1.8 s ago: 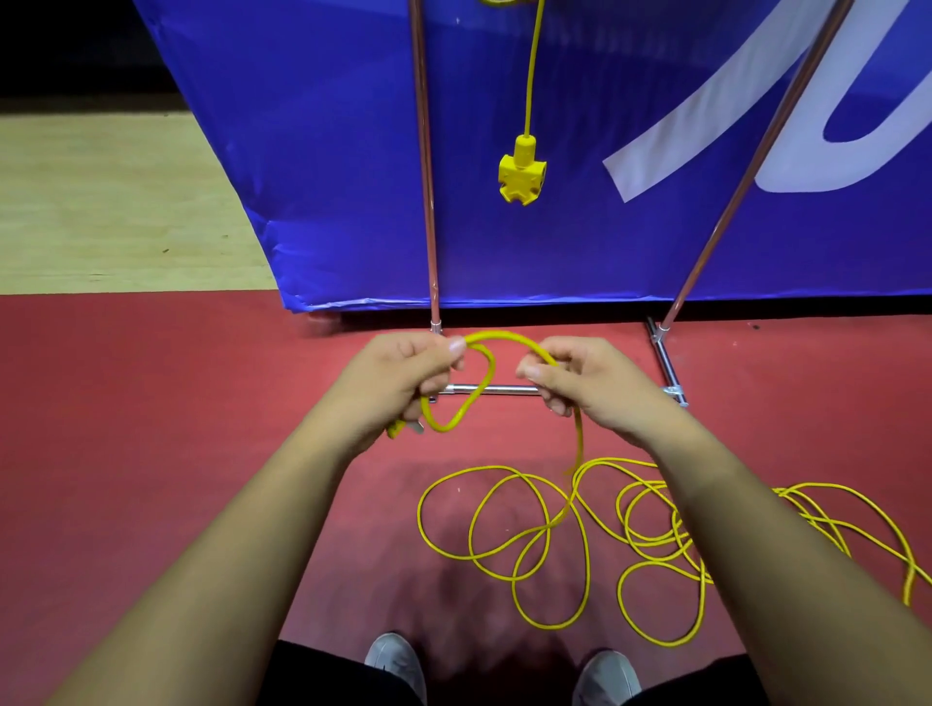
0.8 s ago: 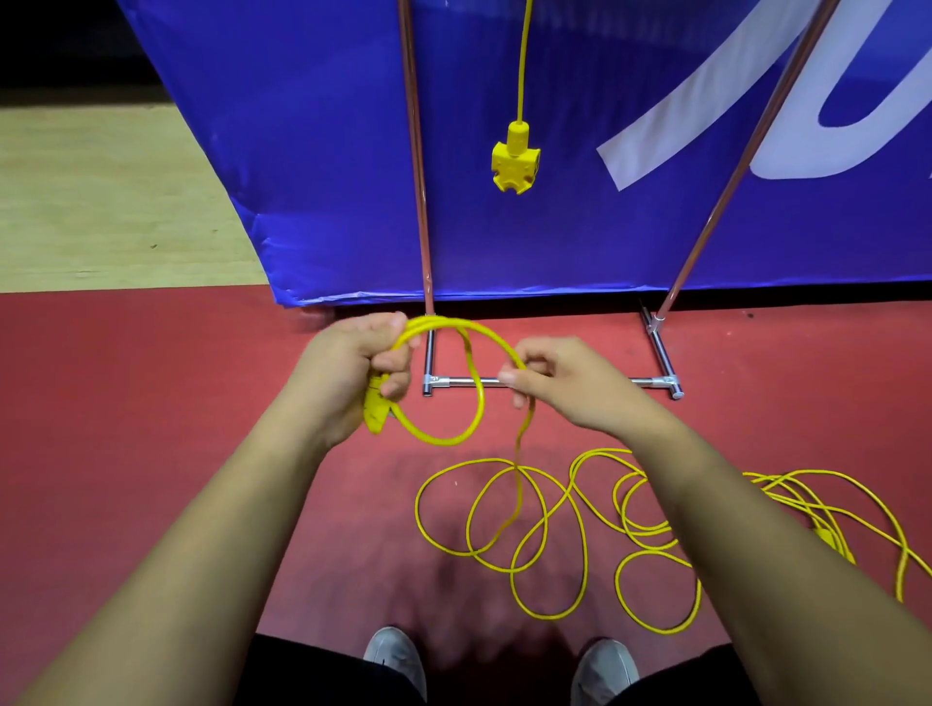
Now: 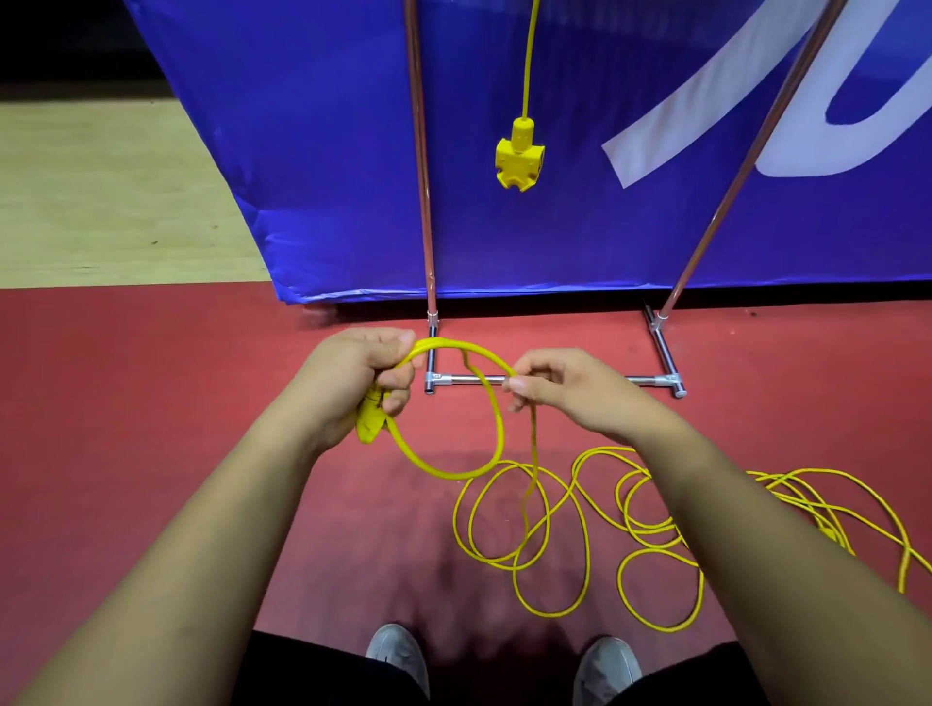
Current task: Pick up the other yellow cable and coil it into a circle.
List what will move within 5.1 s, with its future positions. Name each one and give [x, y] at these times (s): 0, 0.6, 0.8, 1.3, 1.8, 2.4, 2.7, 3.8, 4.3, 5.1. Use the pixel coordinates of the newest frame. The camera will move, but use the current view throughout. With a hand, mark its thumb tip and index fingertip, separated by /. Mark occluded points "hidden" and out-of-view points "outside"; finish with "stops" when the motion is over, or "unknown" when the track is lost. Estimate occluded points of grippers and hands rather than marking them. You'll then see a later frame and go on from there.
yellow extension cable: [473, 371] [454, 399] [458, 362] [467, 368] [441, 401] [462, 369] [449, 345] [442, 354] [439, 370] [454, 363]
left hand: [416, 340]/[422, 369] [436, 371]/[446, 401] [446, 352]/[450, 386] [435, 355]/[432, 383] [453, 384]/[457, 413] [415, 329]/[411, 359] [349, 273]/[380, 297] [408, 342]/[405, 366] [430, 351]/[432, 383] [407, 340]/[409, 368]
right hand: [508, 384]/[513, 392] [492, 398]/[496, 398] [469, 365]/[468, 324] [514, 398]/[515, 387] [463, 388]/[465, 373] [523, 371]/[523, 381] [556, 420]/[560, 425] [531, 355]/[533, 350] [465, 378]/[476, 386] [502, 403]/[507, 404]

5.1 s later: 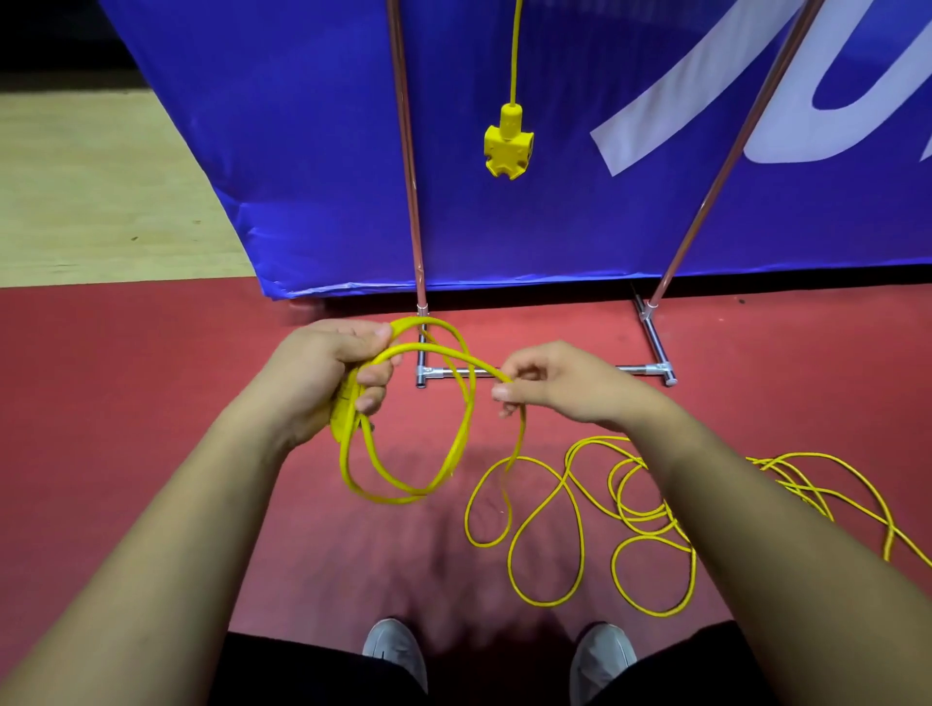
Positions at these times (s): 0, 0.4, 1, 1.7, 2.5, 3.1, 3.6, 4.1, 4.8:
yellow extension cable: [444, 357] [402, 399] [464, 356] [457, 354] [363, 356] [402, 404] [383, 398] [395, 405] [392, 405]
left hand: [395, 334]/[397, 363] [420, 373]/[427, 406] [445, 372]/[451, 393] [455, 366]/[474, 402] [371, 277]/[404, 288] [441, 368]/[453, 393] [418, 371]/[440, 396] [430, 367]/[451, 394] [440, 370]/[447, 391]
right hand: [494, 396]/[498, 397] [449, 380]/[455, 376] [486, 368]/[494, 368] [500, 334]/[505, 336] [535, 403]/[540, 400] [469, 360]/[481, 391] [527, 335]/[529, 337] [448, 367]/[458, 376] [455, 369]/[461, 368]

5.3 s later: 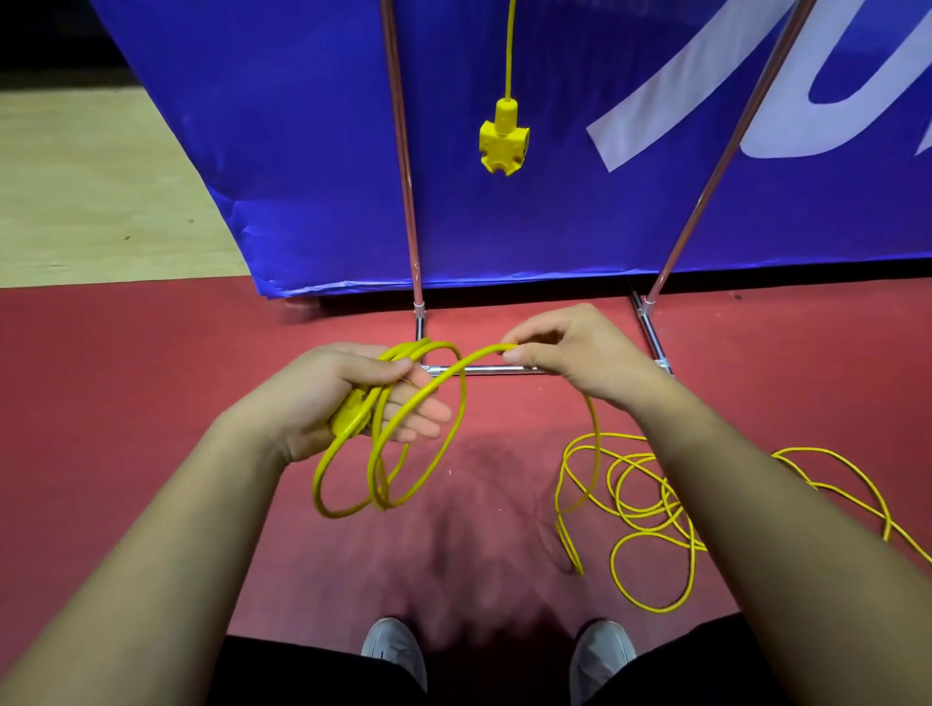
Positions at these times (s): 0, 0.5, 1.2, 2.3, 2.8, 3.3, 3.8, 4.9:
yellow extension cable: [379, 408] [418, 415] [377, 396] [394, 404] [388, 419] [367, 410] [382, 419] [388, 409]
left hand: [414, 372]/[439, 393] [428, 337]/[430, 364] [370, 269]/[416, 294] [432, 361]/[442, 384] [427, 349]/[432, 372] [394, 369]/[411, 391] [424, 373]/[433, 395] [416, 355]/[423, 367]
right hand: [503, 357]/[499, 354] [486, 372]/[499, 362] [517, 413]/[524, 412] [520, 361]/[512, 364] [458, 367]/[469, 365] [511, 344]/[514, 347] [447, 365]/[454, 362] [478, 363]/[477, 360]

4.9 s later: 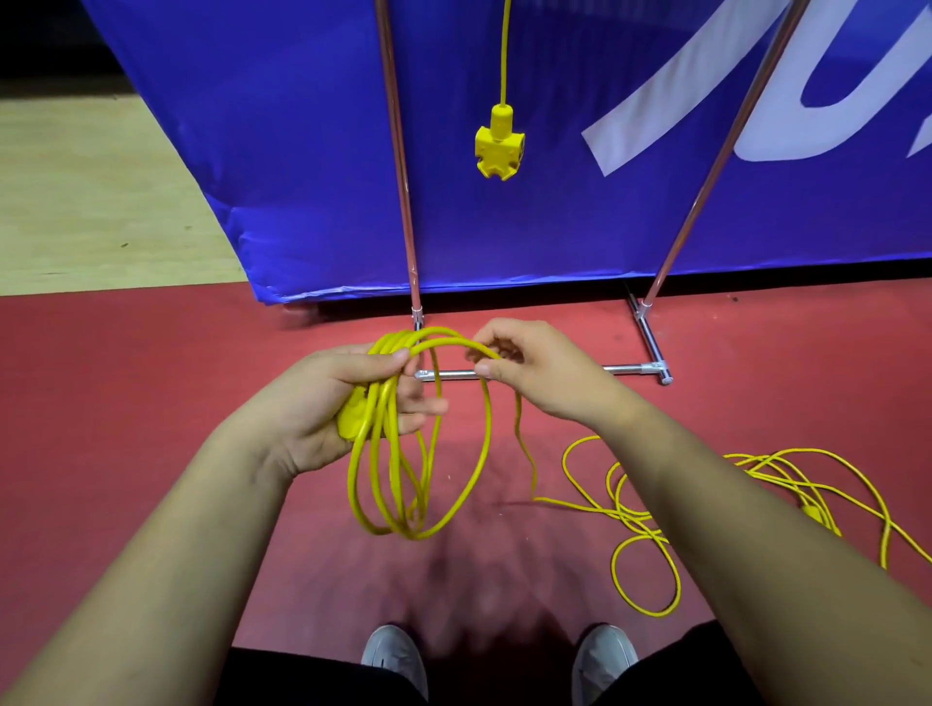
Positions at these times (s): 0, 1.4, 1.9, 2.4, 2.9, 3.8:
yellow extension cable: [386, 415] [355, 404] [391, 422] [358, 404] [376, 414] [373, 430]
left hand: [413, 360]/[421, 372] [372, 321]/[380, 333] [410, 376]/[430, 391] [397, 357]/[401, 372] [401, 350]/[423, 388] [424, 388]/[440, 397]
right hand: [476, 368]/[475, 364] [491, 375]/[492, 376] [455, 351]/[456, 360] [494, 385]/[499, 383] [465, 364]/[465, 359] [463, 347]/[455, 342]

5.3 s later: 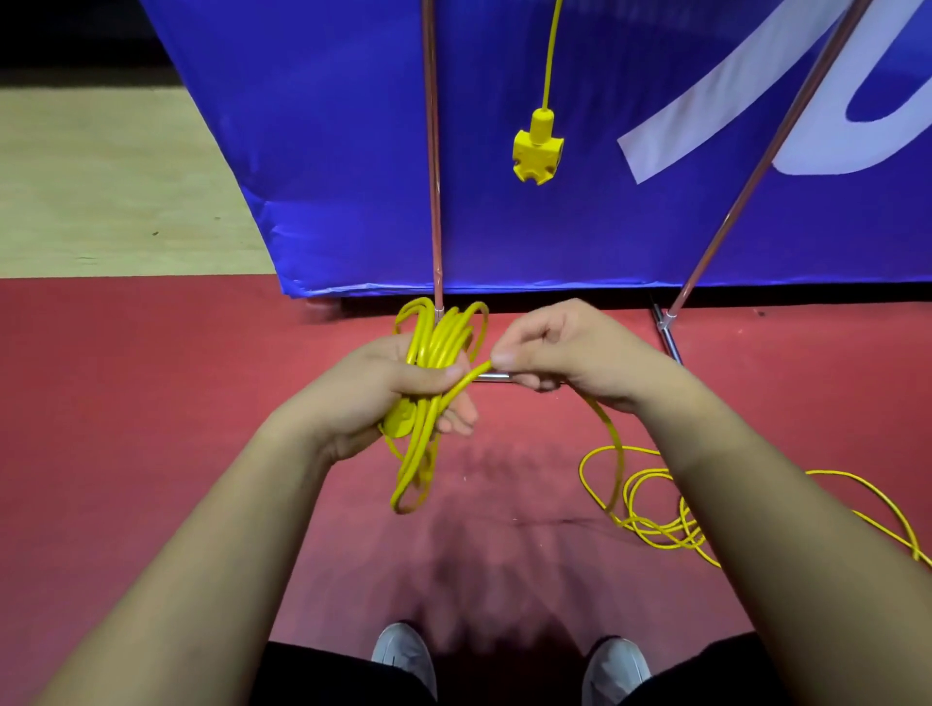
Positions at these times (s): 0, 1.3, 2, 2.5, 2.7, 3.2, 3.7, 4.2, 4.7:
yellow extension cable: [427, 400] [409, 414] [408, 411] [410, 412] [422, 404] [386, 340] [391, 382] [409, 393] [414, 408]
left hand: [474, 381]/[469, 378] [446, 345]/[461, 364] [448, 376]/[453, 373] [469, 360]/[465, 381] [461, 332]/[467, 343] [386, 270]/[408, 271] [432, 351]/[432, 363] [446, 334]/[456, 347] [454, 352]/[468, 357]
right hand: [491, 363]/[498, 370] [537, 335]/[531, 337] [538, 369]/[528, 369] [518, 330]/[506, 312] [532, 350]/[535, 359] [543, 434]/[550, 433] [505, 426]/[507, 437] [544, 369]/[547, 368] [491, 362]/[494, 362]

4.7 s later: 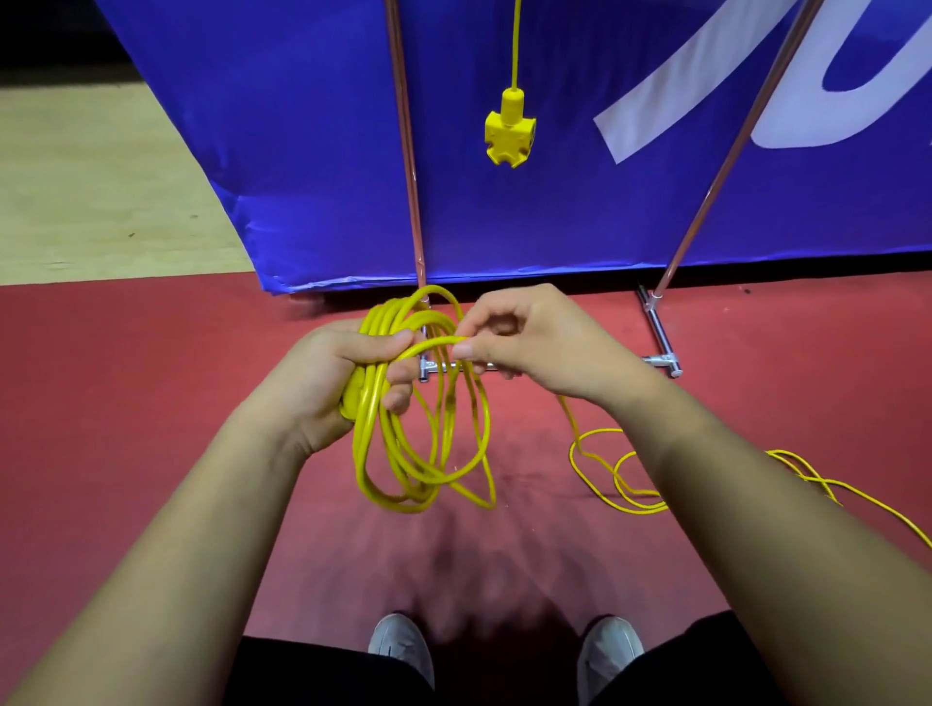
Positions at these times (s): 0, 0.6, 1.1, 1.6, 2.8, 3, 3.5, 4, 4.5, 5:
yellow extension cable: [382, 400] [369, 416] [364, 405] [382, 400] [384, 398] [373, 392] [392, 413] [371, 399] [365, 389] [377, 418]
left hand: [419, 341]/[433, 345] [409, 374]/[421, 386] [409, 357]/[417, 367] [418, 342]/[410, 353] [396, 307]/[392, 316] [412, 333]/[407, 344] [424, 356]/[443, 371] [403, 338]/[419, 351] [361, 311]/[397, 332] [423, 356]/[426, 363]
right hand: [460, 349]/[464, 350] [455, 358]/[452, 357] [494, 349]/[496, 355] [484, 361]/[494, 367] [508, 363]/[503, 374] [523, 359]/[519, 368] [474, 334]/[469, 356] [524, 361]/[529, 353] [515, 311]/[516, 308] [446, 348]/[443, 342]

